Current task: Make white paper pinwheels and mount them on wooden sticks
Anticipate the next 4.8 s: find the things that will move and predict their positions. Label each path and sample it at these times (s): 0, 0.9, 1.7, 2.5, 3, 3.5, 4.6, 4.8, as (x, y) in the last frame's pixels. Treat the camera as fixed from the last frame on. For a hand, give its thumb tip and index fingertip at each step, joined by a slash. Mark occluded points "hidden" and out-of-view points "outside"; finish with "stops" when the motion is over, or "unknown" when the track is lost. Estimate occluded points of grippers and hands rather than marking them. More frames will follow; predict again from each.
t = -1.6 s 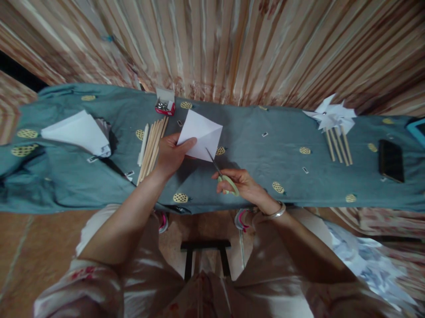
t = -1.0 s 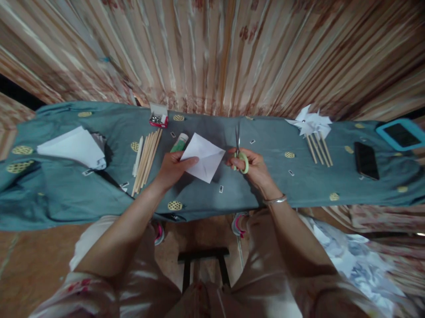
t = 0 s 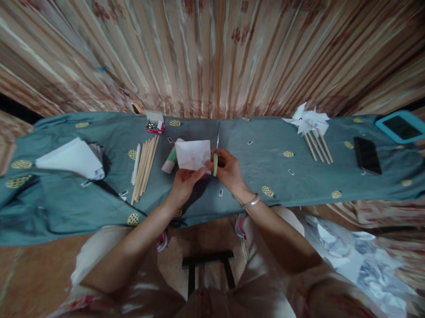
white paper square: (194, 155) (176, 145) (183, 148) (183, 149) (184, 149) (184, 150) (188, 153) (189, 153)
scissors with light green handles: (216, 156) (208, 173) (204, 183) stops
left hand: (207, 168)/(207, 165) (186, 153)/(180, 150) (191, 156)/(186, 155) (191, 161)/(188, 158) (191, 161)/(188, 157) (191, 161)/(188, 158) (195, 164)/(191, 160) (196, 164)/(192, 161)
right hand: (203, 161)/(209, 154) (199, 179)/(200, 175) (196, 195)/(197, 190) (197, 194)/(198, 190) stops

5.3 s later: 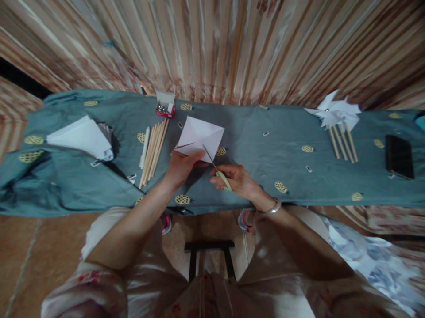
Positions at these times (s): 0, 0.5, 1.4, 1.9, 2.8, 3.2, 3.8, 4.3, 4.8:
white paper square: (200, 139) (199, 136) (217, 151) (221, 158) (239, 138) (224, 146) (198, 131) stops
scissors with light green handles: (218, 171) (217, 172) (248, 143) (241, 143) (266, 130) (247, 137) (226, 166) (224, 170) (223, 171)
left hand: (208, 152)/(203, 147) (205, 150)/(201, 147) (213, 162)/(209, 160) (219, 165)/(214, 169) (216, 159)/(217, 163) (217, 152)/(218, 154) (187, 133)/(193, 138) stops
right hand: (208, 183)/(212, 179) (206, 186)/(210, 180) (242, 141)/(235, 147) (225, 149)/(232, 145) (245, 135)/(254, 135) (231, 138)/(236, 141) (225, 168)/(216, 172) (222, 177)/(217, 179) (219, 180)/(216, 179)

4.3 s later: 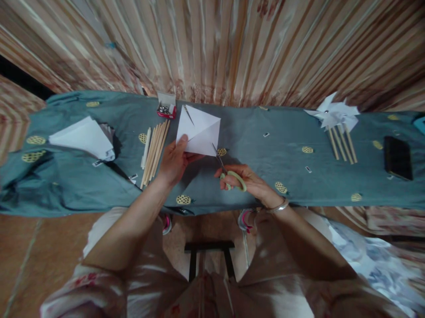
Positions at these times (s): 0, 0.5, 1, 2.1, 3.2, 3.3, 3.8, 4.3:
white paper square: (199, 131) (199, 132) (199, 132) (201, 135) stops
right hand: (223, 178)/(218, 179) (220, 180)/(217, 179) (218, 181)/(216, 180) (216, 182)/(217, 179) (216, 182)/(217, 178) (216, 184)/(218, 178) (217, 180)/(217, 179) (214, 183)/(217, 178)

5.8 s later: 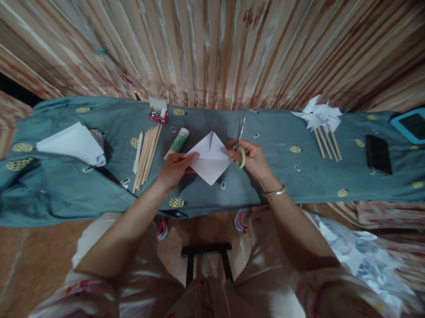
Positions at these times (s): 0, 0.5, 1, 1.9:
white paper square: (211, 158) (212, 160) (212, 163) (208, 146)
left hand: (202, 154)/(199, 160) (208, 160)/(203, 162) (204, 163)/(200, 163) (219, 173)/(214, 163)
right hand: (225, 153)/(228, 149) (220, 159)/(225, 151) (220, 163)/(225, 153) (217, 152)/(225, 146)

